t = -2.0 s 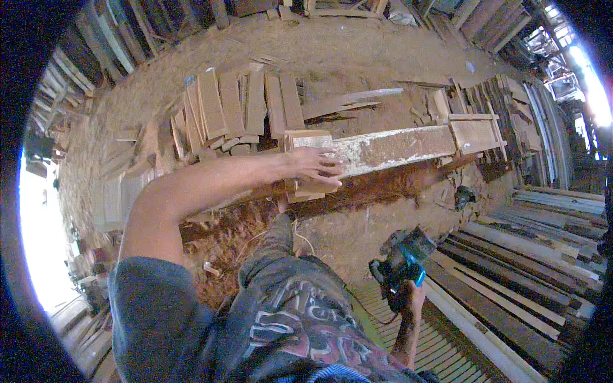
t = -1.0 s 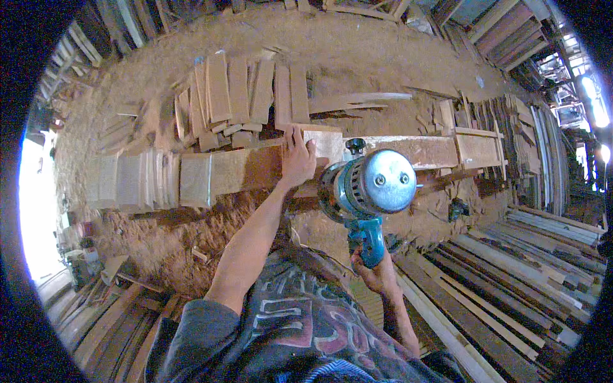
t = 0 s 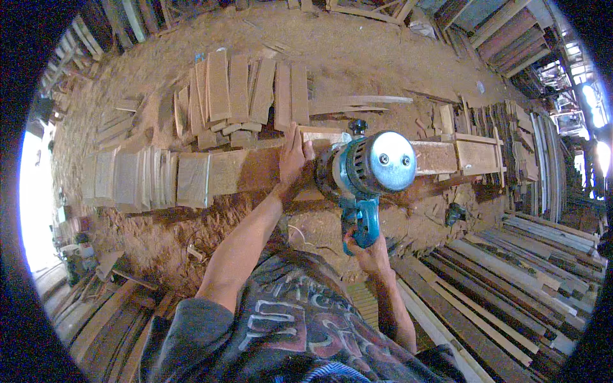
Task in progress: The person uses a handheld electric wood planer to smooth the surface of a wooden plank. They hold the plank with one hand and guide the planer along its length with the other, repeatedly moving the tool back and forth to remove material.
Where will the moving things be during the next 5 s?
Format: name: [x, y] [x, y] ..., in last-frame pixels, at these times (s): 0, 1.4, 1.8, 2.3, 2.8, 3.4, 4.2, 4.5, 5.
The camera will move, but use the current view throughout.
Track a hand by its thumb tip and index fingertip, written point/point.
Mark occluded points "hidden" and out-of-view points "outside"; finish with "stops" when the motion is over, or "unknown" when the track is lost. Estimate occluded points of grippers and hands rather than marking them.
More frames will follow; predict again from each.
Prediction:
blue and silver electric router: [365, 177] [361, 130] [369, 195] [368, 200] [365, 182] [359, 134] [404, 200] [397, 264] [394, 285]
small square wooden panel: [315, 151] [319, 168] [317, 164] [317, 161] [314, 159] [310, 158] [313, 161] [305, 162] [192, 180]
left hand: [309, 141]/[296, 125] [311, 151]/[299, 134] [308, 150]/[296, 136] [308, 147]/[296, 134] [309, 146]/[294, 130] [308, 149]/[297, 132] [325, 157]/[307, 129] [336, 168]/[318, 129] [211, 182]/[186, 166]
right hand: [348, 240]/[353, 231] [348, 187]/[351, 178] [350, 251]/[356, 241] [349, 264]/[354, 252] [351, 246]/[353, 238] [348, 193]/[352, 191] [398, 227]/[398, 228] [411, 263]/[407, 266] [401, 281]/[398, 284]

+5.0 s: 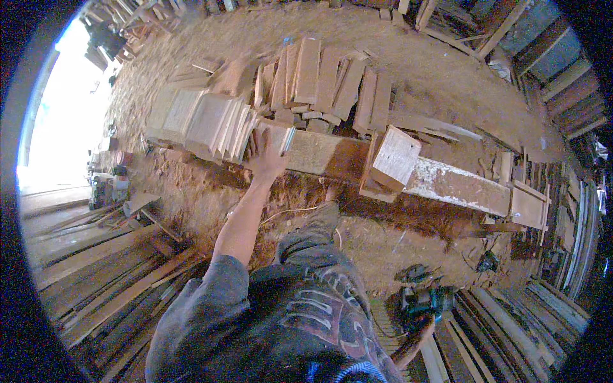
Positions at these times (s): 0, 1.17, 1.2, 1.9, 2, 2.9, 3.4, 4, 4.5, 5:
blue and silver electric router: [425, 304] [427, 217] [426, 219] [430, 209] [430, 205] [436, 159] [435, 141] [425, 219] [429, 208] [431, 198]
small square wooden panel: [396, 157] [389, 167] [389, 167] [388, 169] [389, 169] [386, 163] [385, 161] [390, 160] [388, 164] [382, 180]
left hand: [286, 153]/[266, 129] [391, 156]/[378, 136] [391, 156]/[379, 136] [391, 159]/[380, 138] [392, 158]/[380, 136] [386, 153]/[378, 135] [382, 149]/[374, 134] [384, 148]/[375, 133] [385, 153]/[376, 136] [385, 178]/[379, 155]
right hand: [433, 302]/[429, 304] [394, 269]/[405, 255] [392, 270]/[402, 258] [398, 261]/[408, 250] [398, 258]/[407, 248] [414, 211]/[416, 207] [416, 193]/[418, 190] [397, 270]/[405, 260] [402, 265]/[409, 255] [404, 256]/[409, 246]

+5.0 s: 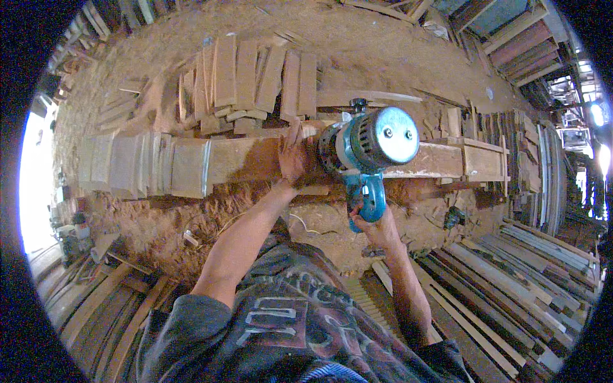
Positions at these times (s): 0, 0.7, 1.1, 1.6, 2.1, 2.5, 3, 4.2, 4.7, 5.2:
blue and silver electric router: [367, 153] [366, 142] [364, 150] [402, 302] [382, 324] [383, 261] [361, 236] [362, 208] [362, 182] [359, 154]
small square wooden panel: [312, 148] [317, 175] [307, 176] [306, 181] [298, 185] [306, 181] [308, 185] [307, 180] stops
left hand: [313, 144]/[302, 123] [312, 169]/[305, 150] [302, 176]/[294, 150] [333, 197]/[307, 144] [304, 187]/[316, 154] [307, 168]/[284, 143] [304, 170]/[286, 151] [301, 166]/[287, 146] stops
right hand: [354, 221]/[356, 209] [356, 203]/[358, 195] [350, 206]/[355, 200] [401, 313]/[398, 317] [380, 338]/[376, 339] [367, 321]/[384, 294] [342, 304]/[357, 282] [339, 272]/[347, 254] [344, 246]/[347, 234] [345, 221]/[345, 217]

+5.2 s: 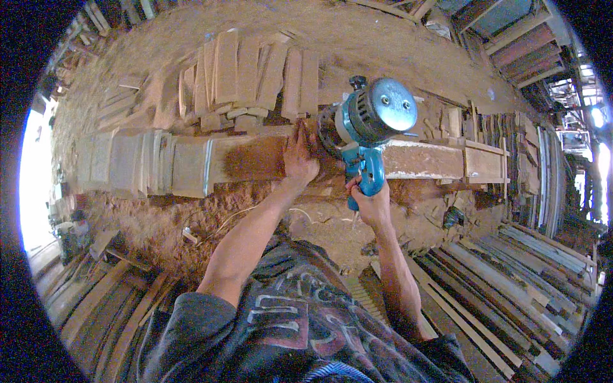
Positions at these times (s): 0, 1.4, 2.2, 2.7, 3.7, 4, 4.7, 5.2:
blue and silver electric router: [367, 126] [371, 195] [370, 142] [362, 115] [398, 290] [397, 283] [389, 202] [372, 195]
small square wooden panel: [318, 147] [322, 150] [315, 150] [317, 148] [308, 155] [197, 167] [188, 161] [188, 161]
left hand: [312, 138]/[300, 124] [312, 138]/[300, 123] [313, 137]/[302, 122] [310, 138]/[300, 122] [328, 168]/[305, 124] [221, 170]/[193, 146] [317, 140]/[296, 119] [320, 148]/[303, 129]
right hand: [355, 186]/[356, 181] [353, 255]/[357, 241] [355, 205]/[360, 194] [352, 170]/[354, 166] [407, 284]/[403, 287] [405, 286]/[401, 288] [383, 262]/[392, 243] [355, 260]/[370, 233]

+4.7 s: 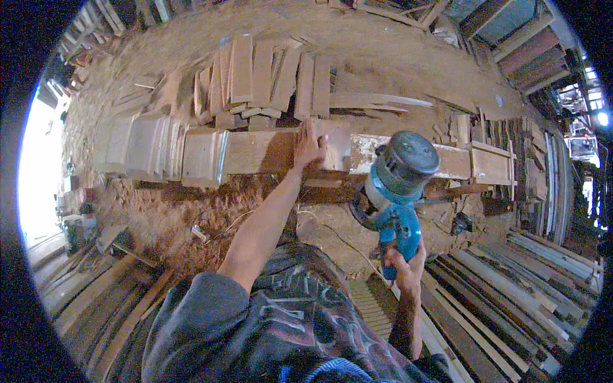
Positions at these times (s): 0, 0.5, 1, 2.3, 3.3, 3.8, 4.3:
blue and silver electric router: [396, 190] [380, 188] [387, 156] [386, 130] [389, 127] stops
left hand: [327, 136]/[308, 116] [330, 143]/[314, 125] [330, 140]/[316, 122] [350, 138]/[320, 119] [351, 134]/[326, 119] [351, 132]/[327, 116] [348, 129]/[327, 115]
right hand: [390, 248]/[398, 231] [362, 251]/[377, 224] [373, 204]/[381, 199] [371, 175]/[375, 172] [372, 172]/[378, 164] [374, 172]/[376, 169] [371, 173]/[375, 169]

